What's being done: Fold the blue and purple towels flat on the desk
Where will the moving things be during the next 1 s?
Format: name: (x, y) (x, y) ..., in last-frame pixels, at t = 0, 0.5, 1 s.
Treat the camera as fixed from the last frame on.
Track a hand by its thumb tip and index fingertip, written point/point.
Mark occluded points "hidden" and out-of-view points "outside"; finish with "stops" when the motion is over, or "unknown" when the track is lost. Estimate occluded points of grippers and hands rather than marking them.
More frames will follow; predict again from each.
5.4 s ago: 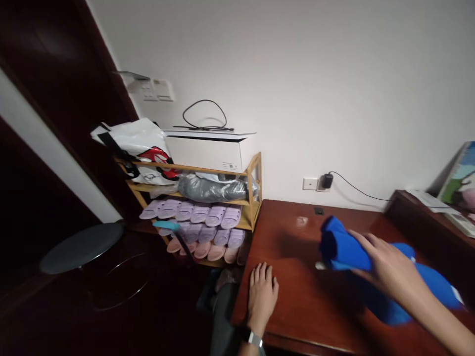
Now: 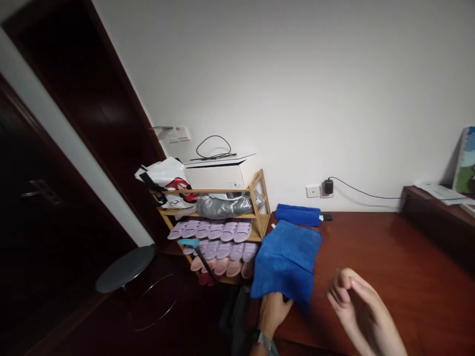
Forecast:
right hand: (353, 280)/(349, 296) (327, 295)/(324, 292) (344, 284)/(341, 310)

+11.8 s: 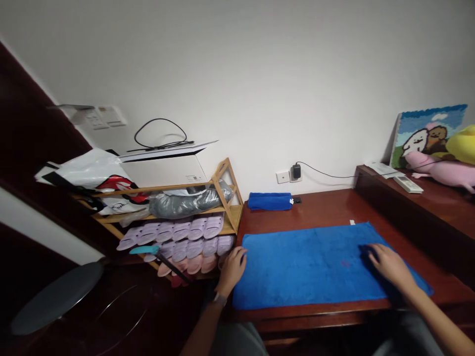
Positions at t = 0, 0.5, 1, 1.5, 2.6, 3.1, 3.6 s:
left hand: (245, 256)/(249, 252) (259, 244)/(257, 233) stops
right hand: (368, 253)/(366, 248) (313, 240)/(315, 230) (350, 232)/(353, 223) (362, 230)/(366, 223) (359, 233)/(364, 226) (329, 253)/(330, 240) (370, 246)/(375, 237)

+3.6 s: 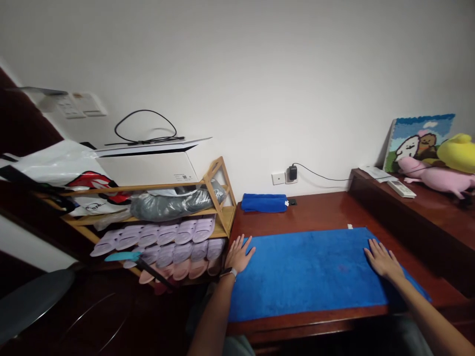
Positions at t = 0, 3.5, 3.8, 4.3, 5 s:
light blue towel: (315, 271) (324, 271) (299, 277) (271, 285) (275, 290)
left hand: (254, 248)/(251, 236) (402, 302)/(397, 291) (299, 290)/(291, 296) (224, 325)/(225, 329) (228, 325)/(232, 323)
right hand: (366, 250)/(369, 240) (367, 213)/(362, 214) (282, 210)/(280, 212) (237, 249)/(234, 245) (261, 241)/(257, 241)

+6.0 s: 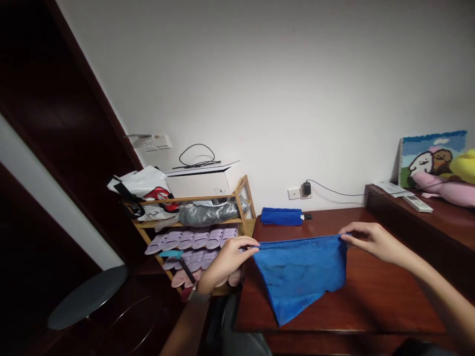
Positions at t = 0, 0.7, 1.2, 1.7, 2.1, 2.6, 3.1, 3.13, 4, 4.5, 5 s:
light blue towel: (301, 273) (334, 277) (329, 278) (321, 275) (315, 279) (323, 285) (325, 290) (325, 290) (326, 286) (322, 284) (323, 283)
left hand: (259, 248)/(260, 248) (274, 234)/(272, 230) (283, 220)/(281, 218) (307, 265)/(309, 257) (307, 288)/(302, 271) (306, 271)/(306, 260) (304, 290)/(297, 275) (303, 290)/(297, 276) (306, 257)/(300, 246) (298, 256)/(290, 245) (307, 255)/(303, 243)
right hand: (343, 236)/(339, 237) (409, 249)/(400, 239) (366, 222)/(362, 222) (332, 279)/(332, 270) (330, 278)/(327, 262) (341, 283)/(350, 271) (339, 262)/(338, 253) (338, 262)/(338, 252) (337, 257)/(337, 247) (335, 256)/(339, 247) (334, 256)/(337, 246)

